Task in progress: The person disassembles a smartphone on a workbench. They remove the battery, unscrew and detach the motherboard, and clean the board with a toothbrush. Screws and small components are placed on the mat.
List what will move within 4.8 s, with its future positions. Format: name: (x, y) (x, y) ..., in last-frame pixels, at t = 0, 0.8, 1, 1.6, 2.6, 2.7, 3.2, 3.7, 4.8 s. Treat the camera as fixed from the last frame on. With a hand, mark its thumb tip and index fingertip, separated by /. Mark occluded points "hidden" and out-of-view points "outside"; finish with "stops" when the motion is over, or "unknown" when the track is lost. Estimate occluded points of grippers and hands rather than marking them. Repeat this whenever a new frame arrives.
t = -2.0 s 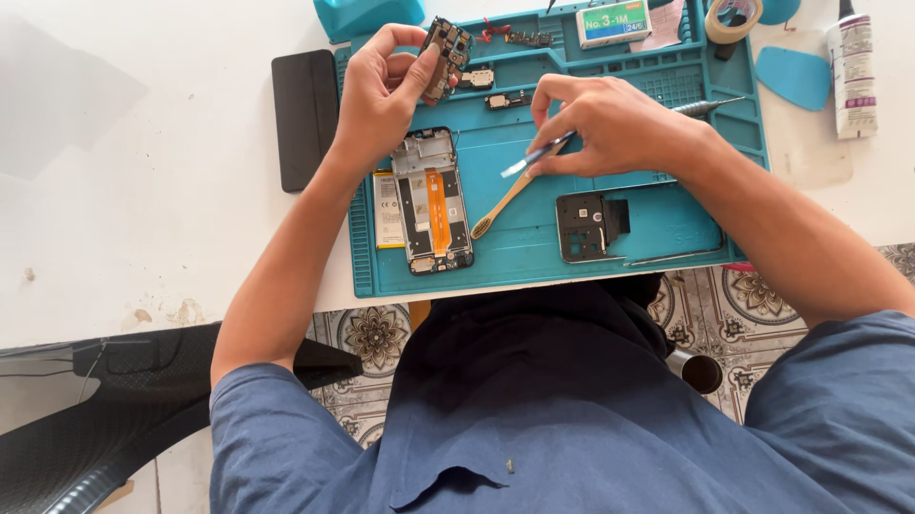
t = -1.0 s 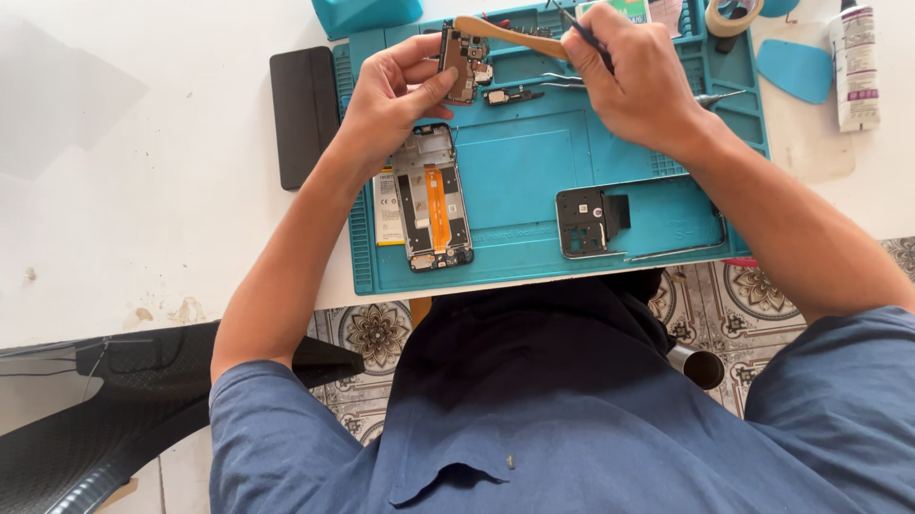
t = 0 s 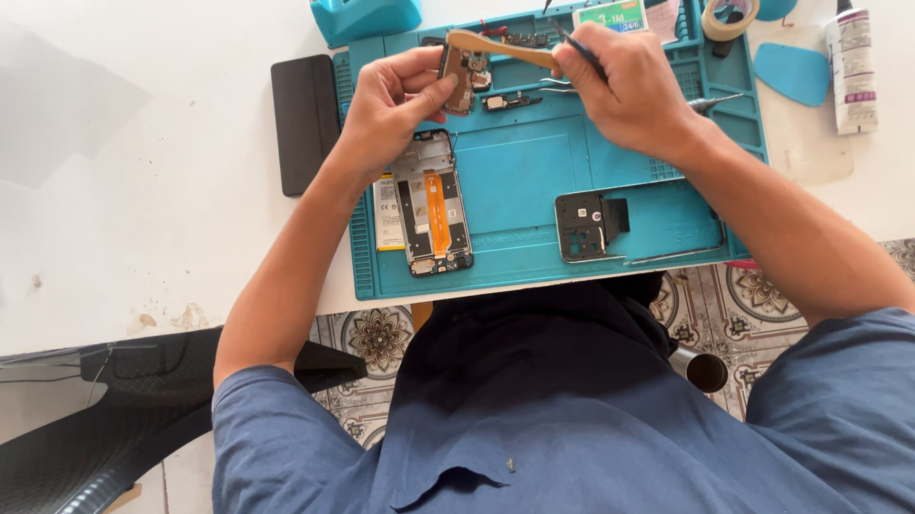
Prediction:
phone motherboard: (460, 76) (467, 68) (464, 60) (452, 50) (430, 48) (431, 48) (446, 67) (445, 62) (455, 72)
bamboo toothbrush: (515, 51) (512, 73) (510, 89) (509, 93) (513, 77) (513, 77) (516, 73) (519, 56) (513, 65)
blue-handled metal pry tool: (585, 53) (577, 71) (570, 83) (573, 87) (580, 73) (580, 72) (585, 68) (587, 57) (580, 71)
left hand: (451, 83)/(460, 48) (467, 102)/(466, 47) (464, 106)/(459, 40) (419, 46)/(449, 37) (418, 53)/(431, 34) (420, 52)/(432, 34) (438, 68)/(451, 54) (435, 64)/(450, 48) (445, 71)/(459, 52)
right hand: (558, 50)/(577, 68) (546, 74)/(561, 87) (543, 86)/(555, 96) (539, 90)/(553, 96) (548, 71)/(565, 77) (550, 71)/(567, 74) (553, 63)/(572, 69) (560, 52)/(579, 58) (548, 65)/(565, 81)

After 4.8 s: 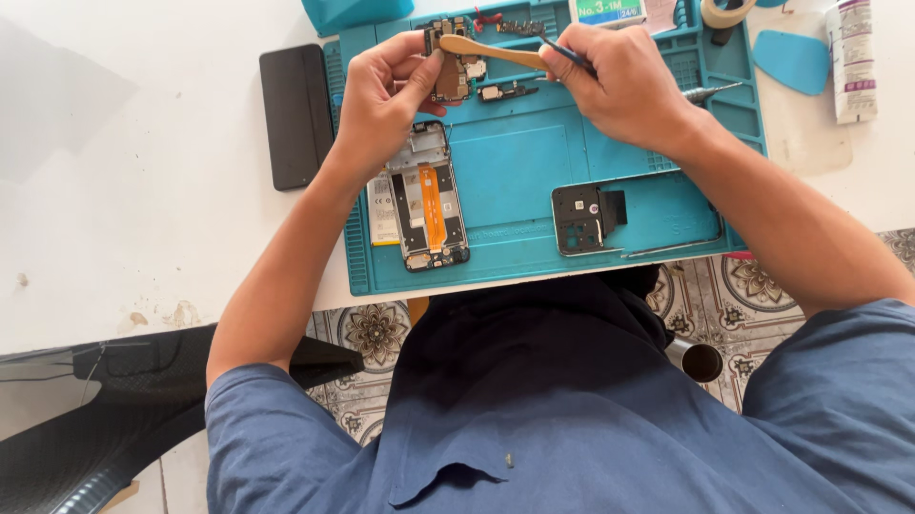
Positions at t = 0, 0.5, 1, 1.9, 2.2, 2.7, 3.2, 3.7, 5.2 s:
phone motherboard: (449, 61) (418, 31) (445, 45) (466, 70) (432, 32) (405, 27) (410, 41) (440, 66) (448, 67)
bamboo toothbrush: (509, 54) (505, 65) (503, 71) (506, 57) (500, 77) (511, 78) (506, 98) (518, 74) (536, 19)
blue-handled metal pry tool: (578, 60) (574, 67) (568, 71) (568, 63) (567, 78) (574, 71) (569, 82) (573, 67) (579, 35)
left hand: (439, 60)/(454, 41) (405, 35)/(419, 19) (430, 53)/(443, 35) (450, 68)/(466, 47) (408, 38)/(425, 14) (392, 25)/(403, 6) (419, 44)/(421, 23) (452, 72)/(452, 46) (423, 74)/(448, 38)
right hand: (544, 54)/(562, 71) (542, 63)/(558, 79) (536, 68)/(561, 80) (540, 59)/(557, 74) (534, 76)/(554, 87) (540, 73)/(561, 77) (539, 89)/(545, 72) (550, 74)/(555, 52) (552, 65)/(572, 44)

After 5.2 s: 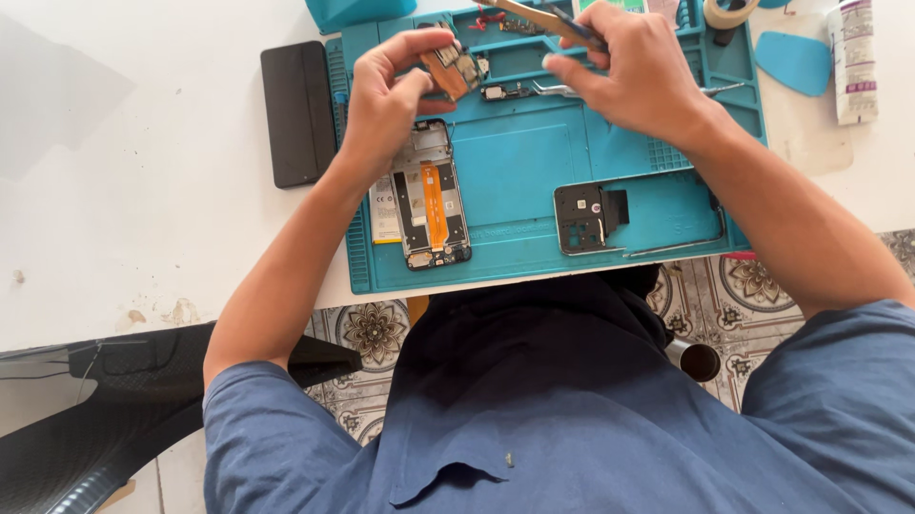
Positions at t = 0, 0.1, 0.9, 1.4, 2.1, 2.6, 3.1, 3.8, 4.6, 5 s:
phone motherboard: (450, 66) (447, 60) (453, 63) (466, 85) (460, 86) (442, 81) (445, 63) (433, 65) (448, 57) (425, 53)
bamboo toothbrush: (540, 17) (529, 26) (524, 20) (504, 37) (503, 53) (500, 50) (500, 52) (502, 58) stops
blue-handled metal pry tool: (583, 34) (580, 41) (590, 33) (584, 55) (578, 63) (577, 60) (576, 60) (573, 65) (570, 74) (571, 74)
left hand: (426, 72)/(451, 36) (423, 65)/(447, 31) (450, 70)/(447, 23) (469, 87)/(473, 63) (439, 53)/(466, 64) (443, 49)/(447, 56) (443, 49)/(452, 32) (448, 59)/(443, 47) (447, 62)/(448, 28) (450, 67)/(425, 16)
right hand: (556, 64)/(576, 43) (553, 80)/(572, 55) (562, 32)/(574, 41) (553, 52)/(549, 28) (546, 67)/(540, 40) (545, 68)/(541, 41) (546, 63)/(545, 44) (541, 71)/(543, 50) (533, 80)/(534, 55) (533, 81)/(535, 56)

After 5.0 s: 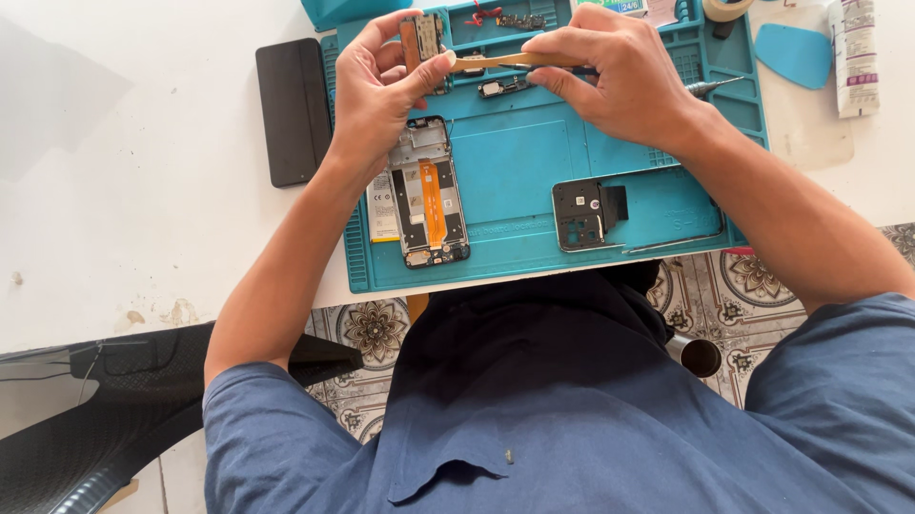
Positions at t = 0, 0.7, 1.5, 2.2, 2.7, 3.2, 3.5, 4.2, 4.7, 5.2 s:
phone motherboard: (423, 51) (417, 35) (416, 34) (460, 81) (489, 96) (498, 114) (496, 100) (482, 124) stops
bamboo toothbrush: (502, 60) (495, 66) (526, 21) (532, 51) stops
blue-handled metal pry tool: (572, 71) (572, 74) (580, 41) (596, 23) (563, 81) (555, 94) (560, 79) (565, 79) stops
left hand: (449, 65)/(423, 13) (399, 28)/(410, 14) (395, 27)/(399, 14) (465, 74)/(468, 61) (486, 123)/(492, 122) (489, 136)/(501, 134) (471, 112)/(495, 78) (481, 113)/(489, 92) (484, 120)/(488, 91) (486, 122)/(492, 89)
right hand: (534, 78)/(535, 53) (532, 82)/(528, 54) (563, 45)/(571, 20) (584, 34)/(604, 12) (525, 106)/(529, 70) (524, 110)/(530, 83) (526, 88)/(539, 81) (537, 88)/(548, 77) (539, 94)/(551, 81) (539, 96)/(551, 81)

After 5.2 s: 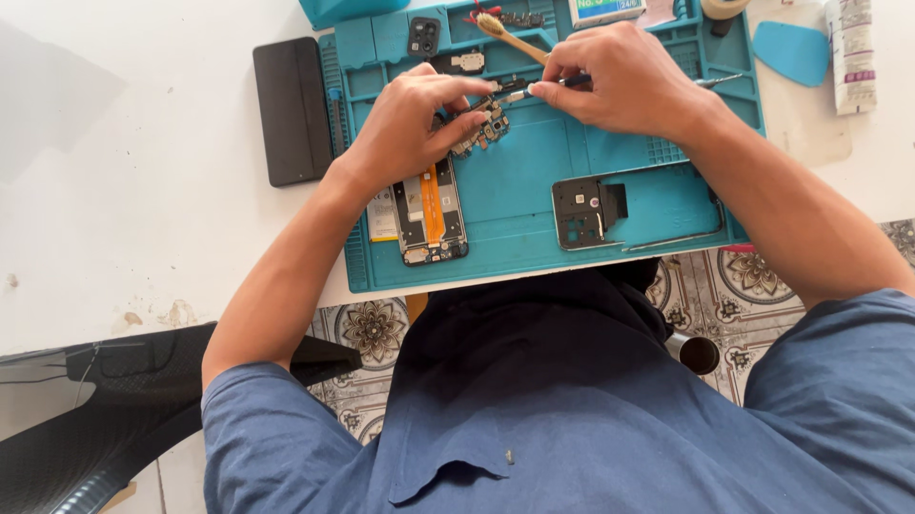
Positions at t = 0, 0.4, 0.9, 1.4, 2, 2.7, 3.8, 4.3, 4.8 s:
blue-handled metal pry tool: (566, 83) (568, 84) (569, 84) (569, 84) (570, 88) (569, 87) (570, 88) (568, 87) (544, 96)
right hand: (539, 95)/(551, 81) (540, 97)/(548, 82) (542, 98)/(552, 91) (541, 96)/(554, 89) (545, 101)/(550, 93) (542, 97)/(553, 93) (540, 101)/(551, 94) (537, 108)/(553, 93) (518, 119)/(524, 98)

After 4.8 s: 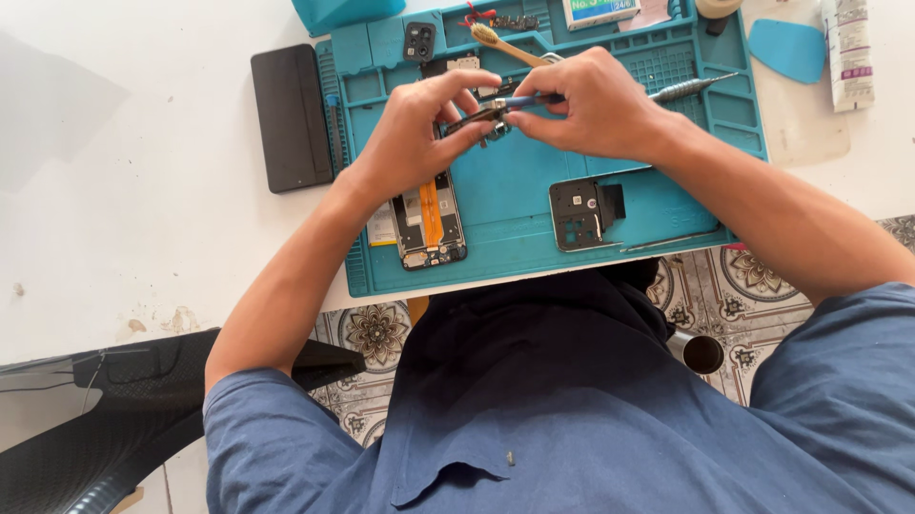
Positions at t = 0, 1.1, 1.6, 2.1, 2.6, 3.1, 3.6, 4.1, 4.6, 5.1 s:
blue-handled metal pry tool: (539, 100) (541, 95) (552, 79) (544, 98) (543, 98) (543, 102) (552, 89) (561, 94) stops
left hand: (488, 131)/(497, 81) (497, 133)/(502, 96) (494, 129)/(503, 88) (498, 136)/(503, 95) (497, 134)/(502, 94) (486, 115)/(490, 77) (470, 103)/(478, 79) stops
right hand: (515, 123)/(520, 103) (520, 118)/(524, 109) (535, 105)/(535, 98) (526, 124)/(524, 110) (525, 125)/(525, 109) (525, 130)/(530, 112) (535, 104)/(543, 89) (535, 108)/(536, 96) stops

